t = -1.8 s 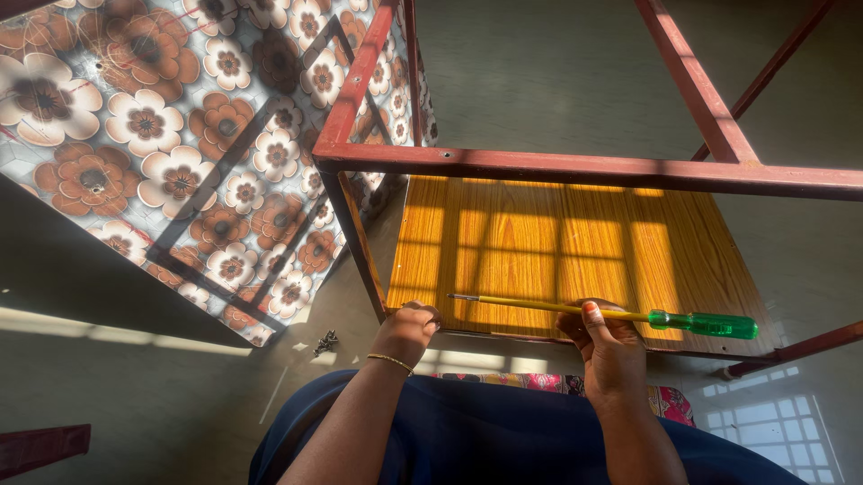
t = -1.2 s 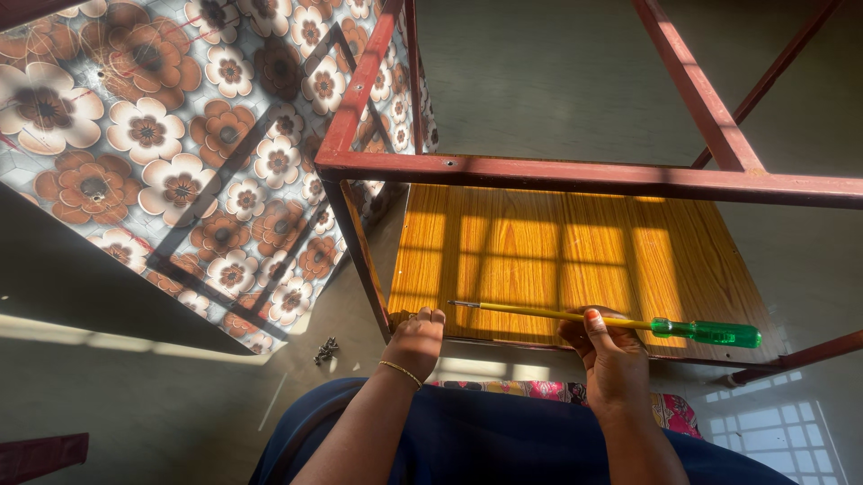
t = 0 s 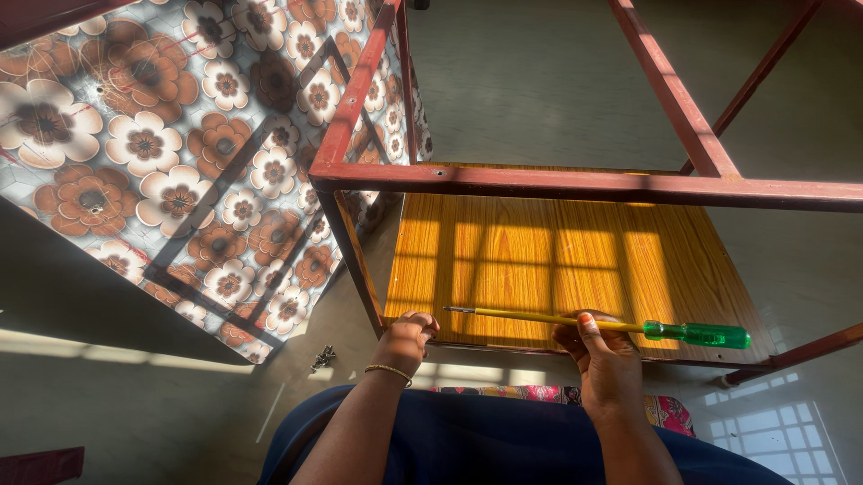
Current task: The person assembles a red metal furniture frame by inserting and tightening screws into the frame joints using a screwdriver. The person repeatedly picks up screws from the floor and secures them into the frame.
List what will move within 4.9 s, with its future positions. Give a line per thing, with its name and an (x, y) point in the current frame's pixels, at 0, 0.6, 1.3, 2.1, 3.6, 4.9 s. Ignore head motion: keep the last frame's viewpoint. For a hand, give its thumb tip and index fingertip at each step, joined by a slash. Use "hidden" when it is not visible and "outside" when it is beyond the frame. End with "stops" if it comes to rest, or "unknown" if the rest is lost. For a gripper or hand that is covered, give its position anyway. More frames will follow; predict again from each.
screwdriver with green handle and yellow shaft: (601, 325) (600, 325) (595, 322) (592, 323) (592, 325) (582, 323)
right hand: (586, 318)/(580, 318) (585, 319)/(578, 318) (586, 317)/(577, 316) (582, 319)/(574, 317) (580, 320)/(573, 318) (549, 323)/(544, 320)

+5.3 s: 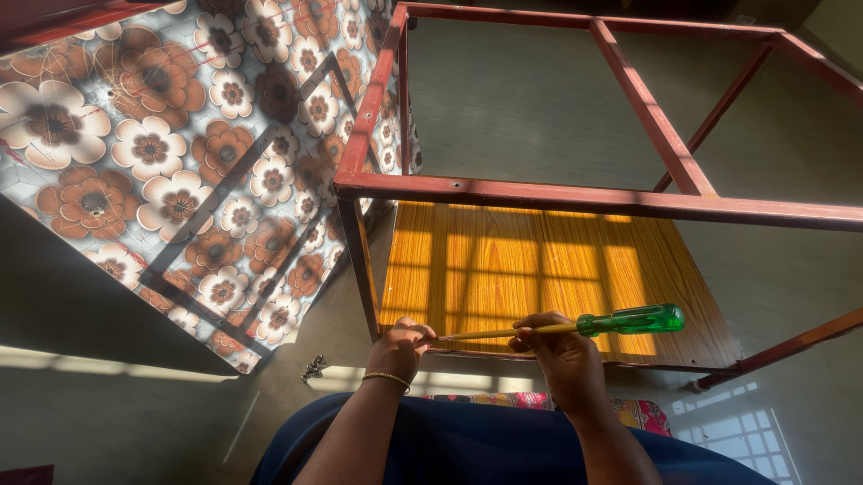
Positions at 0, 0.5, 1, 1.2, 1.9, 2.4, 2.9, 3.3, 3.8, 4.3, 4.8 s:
screwdriver with green handle and yellow shaft: (558, 329) (564, 329) (567, 329) (567, 329) (566, 330) (568, 328) (563, 328) (546, 329) (525, 324) (521, 322) (526, 317)
right hand: (524, 333)/(517, 330) (525, 334)/(521, 330) (528, 333)/(523, 329) (529, 333)/(524, 330) (530, 335)/(524, 331) (530, 332)/(525, 327) (524, 334)/(519, 329) (509, 338)/(504, 333) (488, 336)/(486, 331) (487, 334)/(484, 328) (489, 328)/(485, 324)

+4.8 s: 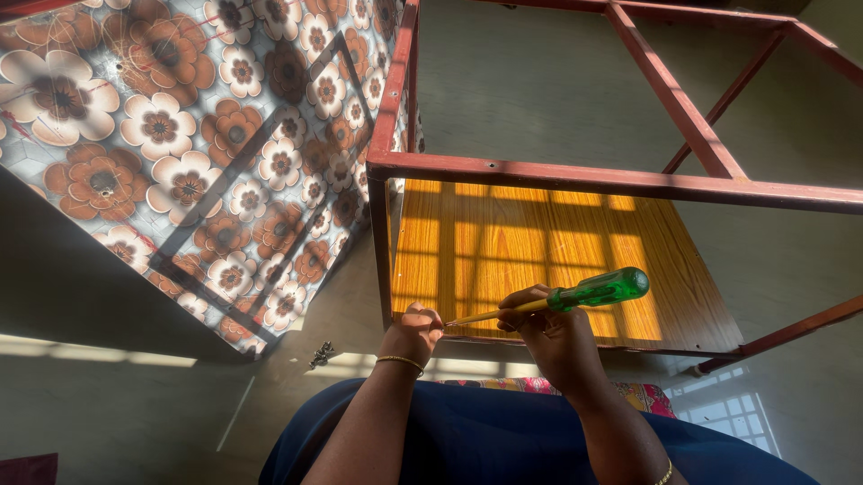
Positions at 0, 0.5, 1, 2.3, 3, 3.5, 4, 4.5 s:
screwdriver with green handle and yellow shaft: (542, 304) (541, 297) (531, 296) (521, 287) (493, 275) (485, 276) (481, 274) (483, 266)
left hand: (438, 328)/(438, 328) (444, 337)/(433, 330) (443, 332)/(440, 327) (443, 330)/(440, 319) (462, 323)/(457, 310) (465, 320)/(455, 304) (472, 295)/(464, 282) (476, 295)/(476, 278)
right hand: (504, 316)/(500, 311) (502, 313)/(500, 307) (499, 312)/(493, 308) (483, 306)/(488, 304) (461, 298)/(472, 283) (477, 296)/(473, 289) (464, 295)/(476, 284) (481, 286)/(479, 278)

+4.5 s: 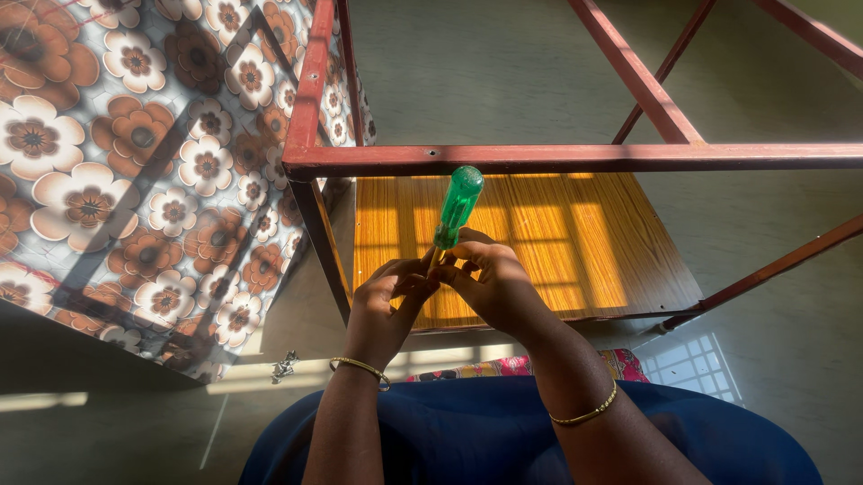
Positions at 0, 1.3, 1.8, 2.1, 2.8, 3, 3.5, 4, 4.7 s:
screwdriver with green handle and yellow shaft: (438, 255) (443, 267) (440, 268) (442, 269) (429, 269) (445, 269) (434, 250) (412, 240) (437, 242)
left hand: (433, 286)/(432, 267) (429, 292)/(424, 278) (434, 289)/(422, 275) (428, 293)/(423, 276) (422, 288)/(421, 274) (420, 290)/(429, 276) (454, 260)/(430, 223) (434, 234)/(431, 227) (455, 259)/(449, 258)
right hand: (438, 277)/(436, 268) (429, 292)/(427, 264) (423, 284)/(435, 278) (421, 291)/(412, 270) (410, 295)/(411, 277) (452, 284)/(418, 215) (438, 250)/(425, 221) (417, 259)/(407, 240) (405, 268)/(394, 268)

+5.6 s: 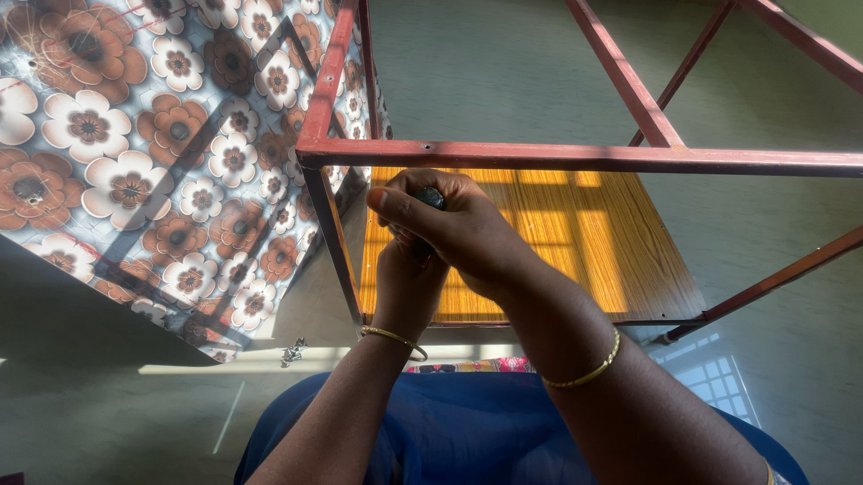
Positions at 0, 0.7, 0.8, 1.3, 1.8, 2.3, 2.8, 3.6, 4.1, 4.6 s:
screwdriver with green handle and yellow shaft: (426, 222) hidden hidden hidden (505, 271) (530, 279) (547, 304) (537, 307) (539, 306) (530, 301)
left hand: (456, 238)/(446, 235) (453, 250)/(449, 241) (456, 249)/(451, 239) (459, 255)/(459, 223) (461, 304)/(460, 301) (463, 276)/(456, 262) (412, 334)/(404, 283) (394, 297)/(399, 267) (381, 276)/(387, 255) (292, 301)/(292, 297)
right hand: (373, 195)/(392, 223) (389, 185)/(380, 213) (397, 181)/(385, 203) (423, 179)/(410, 194) (580, 190)/(563, 198) (544, 250)/(498, 252) (594, 292)/(547, 282) (581, 295)/(535, 285) (582, 298)/(539, 284) (571, 290)/(526, 278)

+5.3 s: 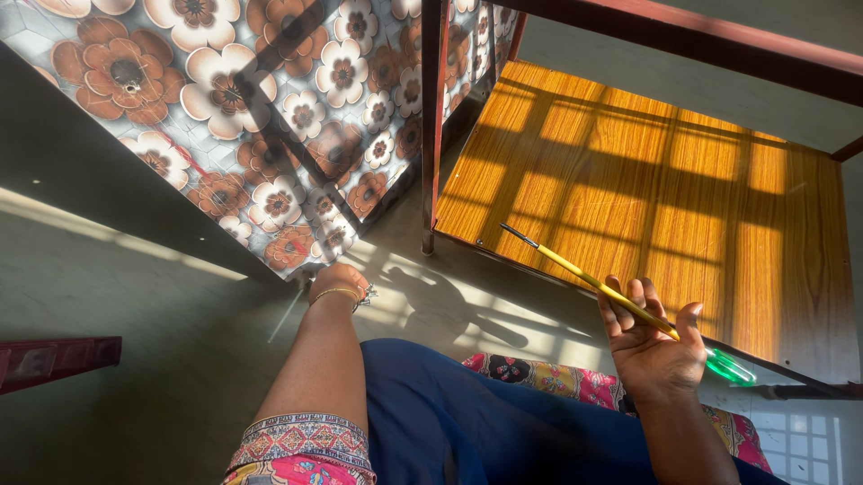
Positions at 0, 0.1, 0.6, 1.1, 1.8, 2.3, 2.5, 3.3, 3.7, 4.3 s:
screwdriver with green handle and yellow shaft: (628, 304) (630, 305) (635, 308) (640, 308) (755, 325) (659, 319) (657, 323) (640, 324) (627, 312) (656, 241)
small dark screw: hidden hidden hidden hidden hidden hidden hidden hidden (726, 301) outside
left hand: (357, 290)/(363, 287) (356, 293)/(363, 289) (351, 292)/(361, 289) (357, 284)/(362, 284) (474, 240)/(481, 244) (680, 312)/(691, 308) (691, 337)/(690, 332) (677, 307)/(684, 302) (677, 269)/(680, 267) (699, 209)/(684, 152)
right hand: (709, 302)/(642, 285) (711, 304)/(644, 285) (716, 311)/(648, 288) (725, 313)/(655, 289) (757, 302)/(698, 297) (651, 318)/(619, 312) (637, 315)/(614, 299) (701, 319)/(674, 299) (741, 312)/(729, 300) outside

